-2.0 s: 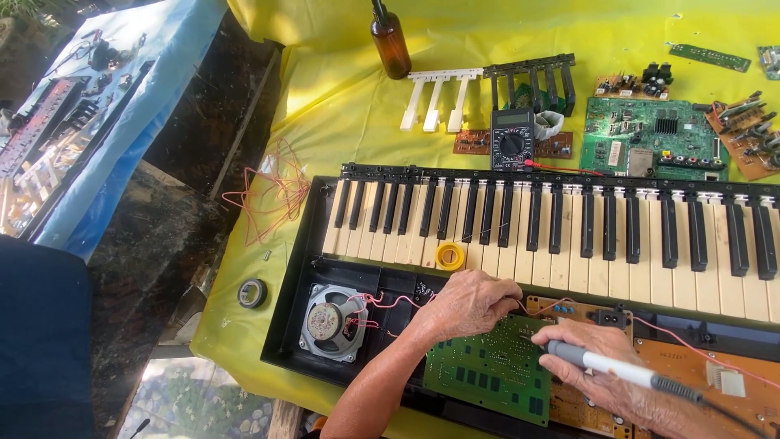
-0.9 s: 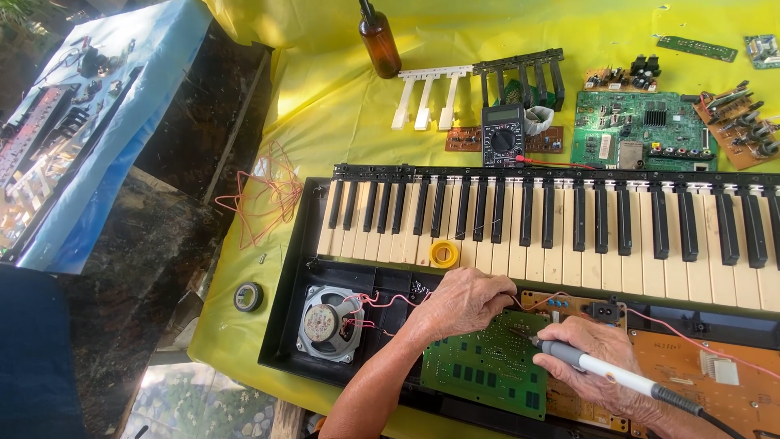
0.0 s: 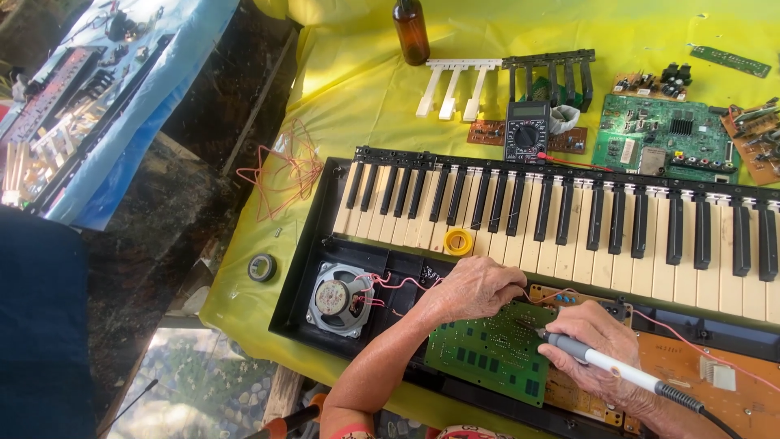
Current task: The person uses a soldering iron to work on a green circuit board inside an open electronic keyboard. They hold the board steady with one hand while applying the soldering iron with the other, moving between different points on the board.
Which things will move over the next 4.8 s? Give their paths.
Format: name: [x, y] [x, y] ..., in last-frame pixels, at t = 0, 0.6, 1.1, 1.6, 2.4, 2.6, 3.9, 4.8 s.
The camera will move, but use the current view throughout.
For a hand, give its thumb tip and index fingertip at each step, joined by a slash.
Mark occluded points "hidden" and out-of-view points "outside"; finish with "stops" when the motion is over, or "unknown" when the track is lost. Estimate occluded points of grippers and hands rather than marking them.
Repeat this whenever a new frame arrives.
white and grey soldering iron: [600, 360] [588, 362] [607, 343] [612, 338] [606, 346] [607, 347] [591, 340] [585, 332]
left hand: [520, 287]/[517, 286] [519, 287]/[517, 282] [519, 286]/[517, 282] [518, 286]/[516, 283] [515, 286]/[513, 283] [518, 289]/[520, 287] [500, 298]/[510, 299] [497, 303]/[510, 299]
right hand: [538, 347]/[548, 330] [533, 350]/[544, 330] [548, 334]/[555, 320] [552, 327]/[561, 317] [545, 327]/[559, 317] [544, 326]/[557, 317] [534, 325]/[546, 313] [534, 334]/[532, 309]

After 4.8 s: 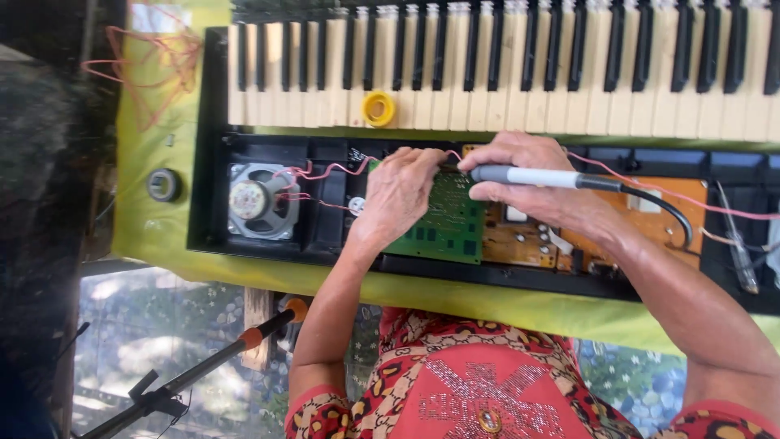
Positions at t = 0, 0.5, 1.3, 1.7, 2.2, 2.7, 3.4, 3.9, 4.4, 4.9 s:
white and grey soldering iron: [520, 177] [525, 160] [513, 164] [505, 170] [496, 190] [496, 198] [478, 178] [467, 168] [463, 167] [477, 165]
left hand: [430, 168]/[443, 160] [440, 149]/[448, 155] [429, 140]/[439, 140] [424, 134]/[433, 136] [426, 138]/[432, 139] [429, 140]/[432, 140] [428, 135]/[430, 138] [422, 137]/[430, 141] stops
right hand: [468, 190]/[464, 164] [478, 178]/[479, 161] [468, 170]/[472, 151] [458, 175]/[462, 156] [454, 179]/[455, 177] [454, 184]/[452, 182] [432, 174]/[439, 179] [423, 167]/[432, 169] [420, 164]/[428, 165] [437, 166]/[445, 168]

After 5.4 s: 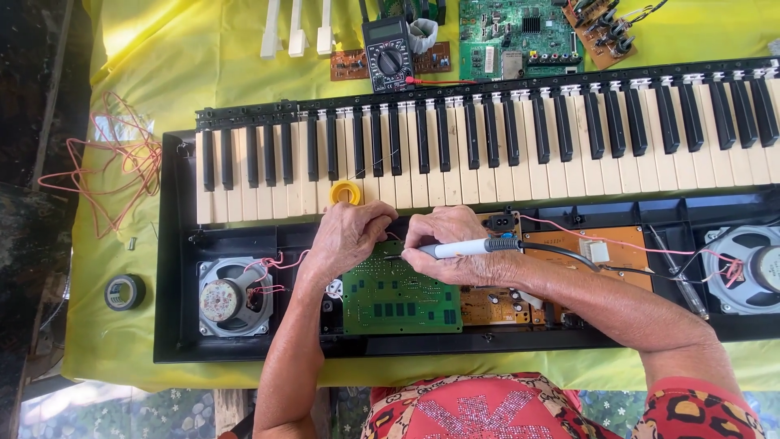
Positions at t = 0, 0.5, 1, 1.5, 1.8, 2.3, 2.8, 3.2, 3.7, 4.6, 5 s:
white and grey soldering iron: [446, 250] [439, 252] [433, 253] [428, 259] [424, 258] [418, 259] [420, 263] [425, 262] [435, 268] [428, 269] [426, 264]
right hand: [405, 252]/[413, 253] [402, 254]/[410, 255] [394, 254]/[402, 255] [387, 258]/[393, 258] [383, 258]/[391, 257] [378, 260]/[385, 259] [381, 264]/[387, 263] [384, 262]/[391, 262] [392, 265]/[399, 269] [388, 264]/[404, 265] [390, 259]/[405, 262]

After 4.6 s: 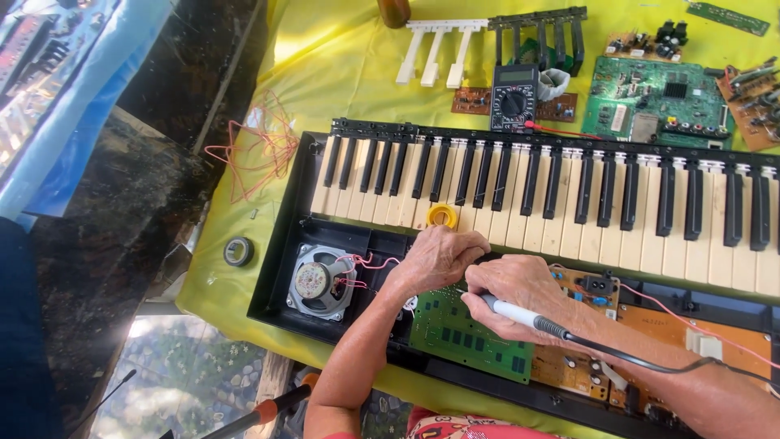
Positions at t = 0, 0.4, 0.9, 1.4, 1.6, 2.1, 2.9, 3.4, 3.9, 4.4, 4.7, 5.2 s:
right hand: [468, 294]/[483, 300] [471, 290]/[486, 297] [477, 289]/[487, 301] [466, 289]/[477, 298] [466, 291]/[475, 298] [458, 289]/[467, 296] [462, 297]/[471, 304] [467, 291]/[477, 300] [469, 291]/[477, 297] [472, 290]/[480, 298] stops

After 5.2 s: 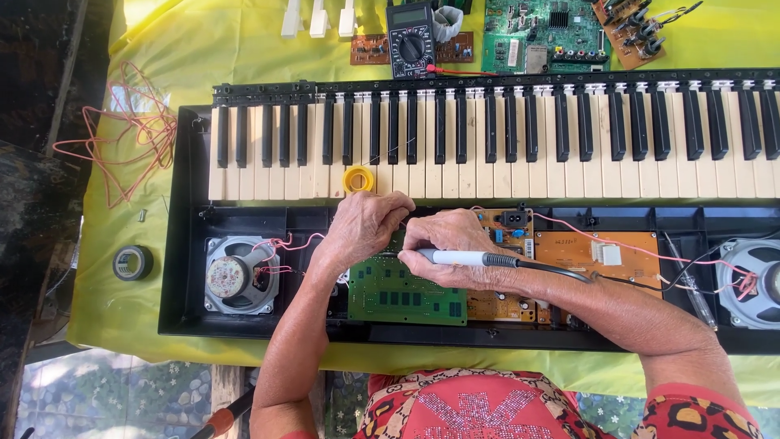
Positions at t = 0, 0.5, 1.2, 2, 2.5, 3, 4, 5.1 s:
white and grey soldering iron: [445, 257] [452, 255] [459, 260] [470, 253] [475, 252] [473, 263] [492, 312] [473, 328]
left hand: [403, 211]/[410, 213] [404, 211]/[411, 212] [406, 211]/[411, 212] [406, 210]/[411, 212] [406, 211]/[411, 212] [408, 211]/[412, 213] [409, 211]/[415, 210] [420, 321]/[417, 301]
right hand: [404, 250]/[414, 255] [409, 249]/[418, 253] [415, 253]/[424, 259] [424, 247]/[433, 251] [429, 246]/[436, 250] [428, 255]/[434, 257] [470, 313]/[461, 298] [447, 326]/[444, 312]

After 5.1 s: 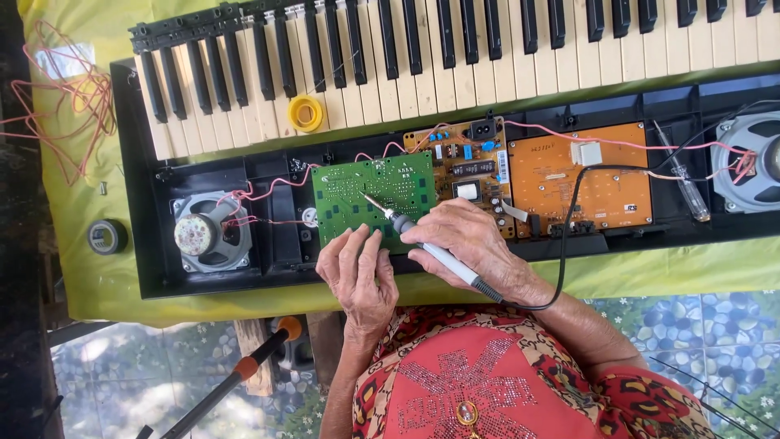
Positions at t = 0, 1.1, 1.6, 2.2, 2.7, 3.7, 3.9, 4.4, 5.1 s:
white and grey soldering iron: [435, 250] [433, 242] [430, 241] [431, 255] [421, 247] [418, 247] [421, 245] [409, 242] [405, 244]
left hand: [384, 251]/[380, 231] [328, 218]/[325, 207] [325, 220]/[317, 206] [326, 219]/[317, 205] [327, 216]/[317, 203] [334, 215]/[322, 198] stops
right hand: [409, 252]/[404, 238] [407, 241]/[403, 234] [408, 243]/[403, 232] [409, 249]/[406, 246] [399, 242]/[395, 238] [395, 245]/[392, 241] [401, 242]/[397, 238] [389, 245]/[385, 236] [386, 246]/[382, 238]

